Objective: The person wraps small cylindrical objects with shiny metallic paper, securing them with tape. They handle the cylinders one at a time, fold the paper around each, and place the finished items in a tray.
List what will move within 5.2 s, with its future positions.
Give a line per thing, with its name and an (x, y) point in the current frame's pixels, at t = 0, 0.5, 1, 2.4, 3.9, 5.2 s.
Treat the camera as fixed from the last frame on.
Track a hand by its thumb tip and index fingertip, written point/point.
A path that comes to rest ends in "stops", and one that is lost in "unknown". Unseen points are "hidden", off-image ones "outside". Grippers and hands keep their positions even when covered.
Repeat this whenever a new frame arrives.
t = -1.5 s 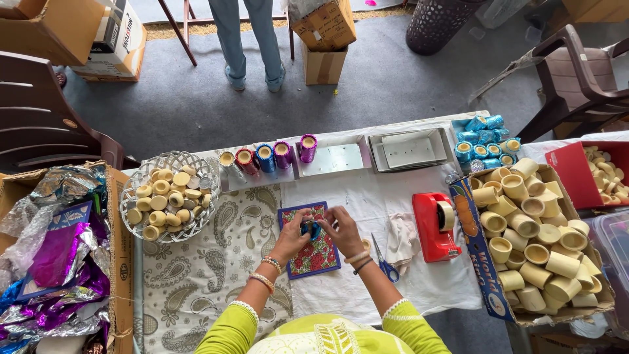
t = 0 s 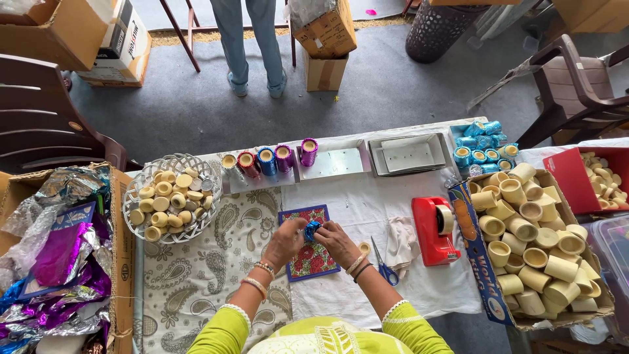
left hand: (301, 233)/(305, 222) (308, 230)/(311, 227) (304, 234)/(308, 231) (306, 224)/(309, 220) (300, 237)/(307, 237) (308, 221)/(306, 221)
right hand: (325, 241)/(314, 236) (324, 242)/(314, 237) (319, 243)/(311, 236) (315, 225)/(318, 219) (319, 246)/(314, 239) (320, 237)/(318, 229)

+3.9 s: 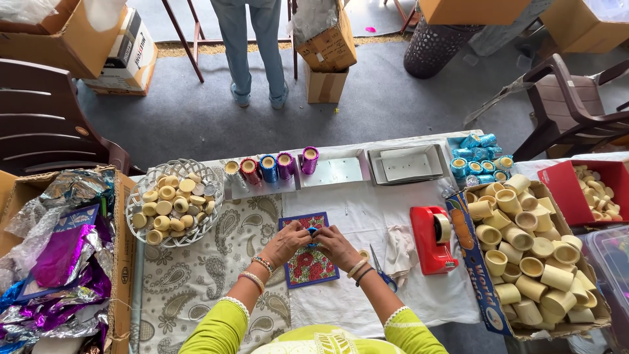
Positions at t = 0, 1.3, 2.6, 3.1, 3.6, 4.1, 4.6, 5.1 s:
left hand: (300, 240)/(307, 240) (308, 225)/(307, 225) (307, 243)/(306, 232) (306, 243)/(306, 235) (303, 231)/(302, 226) (305, 234)/(303, 229) (305, 231)/(300, 224) (301, 242)/(305, 234)

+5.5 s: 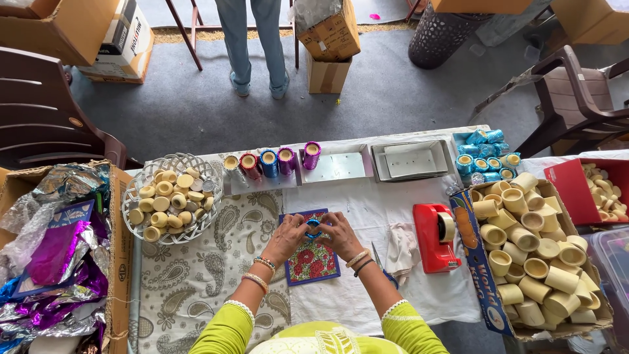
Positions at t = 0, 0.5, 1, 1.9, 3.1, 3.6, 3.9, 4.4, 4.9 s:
small round cream cap: hidden hidden hidden hidden hidden hidden hidden (166, 178) (288, 260)
off-white wiping cloth: (402, 251) (402, 251) (402, 251) (402, 251) (402, 251) (402, 251) (402, 251) (404, 247) (368, 243)
left hand: (306, 238)/(306, 230) (311, 224)/(311, 219) (311, 226)/(313, 218) (303, 240)/(309, 228) (264, 216)/(265, 211) (177, 168)/(180, 163) (170, 176)/(166, 174) (175, 176)/(172, 178) (293, 267)/(292, 248)
right hand: (316, 244)/(316, 232) (316, 241)/(316, 232) (316, 239)/(316, 230) (315, 239)/(316, 230) (317, 241)/(318, 228) (357, 250)/(361, 240) (378, 271)/(385, 256) (398, 266)/(414, 251) (383, 259)/(384, 249)

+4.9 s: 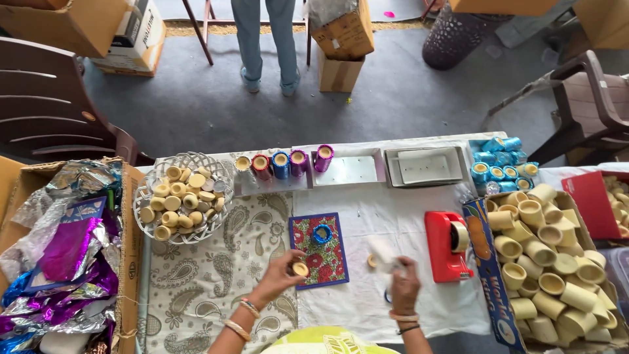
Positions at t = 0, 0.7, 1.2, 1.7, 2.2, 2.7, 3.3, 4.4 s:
blue foil-wrapped cylinder: (321, 235) (321, 235) (321, 235) (323, 235) (321, 236) (322, 236) (321, 236) (353, 166)
small round cream cap: (300, 268) (306, 254) (311, 244) (322, 233) (321, 233) (322, 233) (321, 234) (354, 162)
off-white wiping cloth: (384, 256) (331, 288) (405, 261) (400, 272) stops
left hand: (305, 275)/(304, 255) (323, 288)/(334, 263) (316, 253)/(312, 234) (325, 243)/(320, 227) (316, 251)/(321, 233) (317, 252)/(321, 235) (308, 255)/(311, 230) (303, 274)/(301, 251)
right hand: (397, 269)/(398, 259) (327, 282)/(325, 278) (404, 266)/(405, 260) (342, 255)/(341, 241) (330, 248)/(323, 234) (324, 247)/(323, 235) (328, 248)/(330, 230) (344, 171)/(355, 158)

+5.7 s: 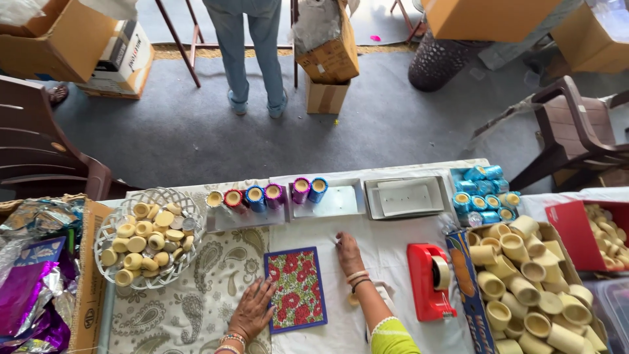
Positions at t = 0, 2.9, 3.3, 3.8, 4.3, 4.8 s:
off-white wiping cloth: (383, 297) (354, 277) (233, 303) (278, 301) (280, 288) (292, 283)
long bare cream cylinder: hidden hidden hidden (239, 306) (255, 286) (258, 291)
right hand: (340, 241)/(340, 234) (358, 274)/(358, 261) (249, 320)/(231, 304) (279, 305)/(273, 296) (279, 306)/(270, 293) (293, 298)/(279, 297)

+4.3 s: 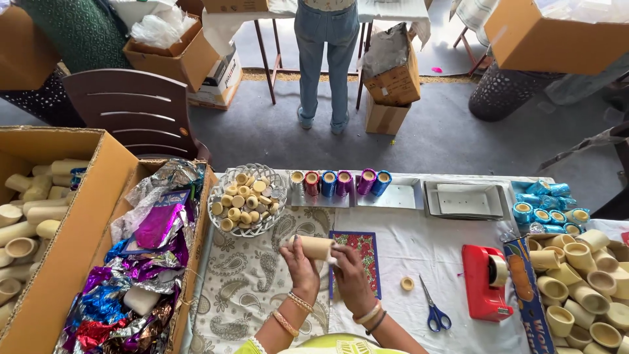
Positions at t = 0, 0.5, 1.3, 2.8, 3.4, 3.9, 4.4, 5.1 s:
small round cream cap: (407, 283) (407, 283) (407, 283) hidden hidden (409, 277) (389, 269) (359, 257)
off-white wiping cloth: (334, 258) (344, 256) (366, 282) (403, 283) (402, 290) (402, 294) (372, 285) (363, 293)
long bare cream cylinder: (314, 248) (314, 259) (331, 249) (347, 256) (382, 250) (390, 246) stops
left hand: (293, 240)/(294, 243) (293, 244)/(292, 247) (318, 236)/(314, 229) (346, 261)/(345, 256) (388, 268)/(381, 247) (379, 257)/(382, 240) (369, 259)/(376, 264) (356, 245)/(361, 250)
right hand: (334, 267)/(328, 254) (346, 266)/(334, 260) (346, 253)/(335, 252) (407, 279)/(411, 267) (408, 282)/(404, 269) (396, 289)/(407, 275) (373, 279)/(373, 267) (367, 292)/(364, 281)

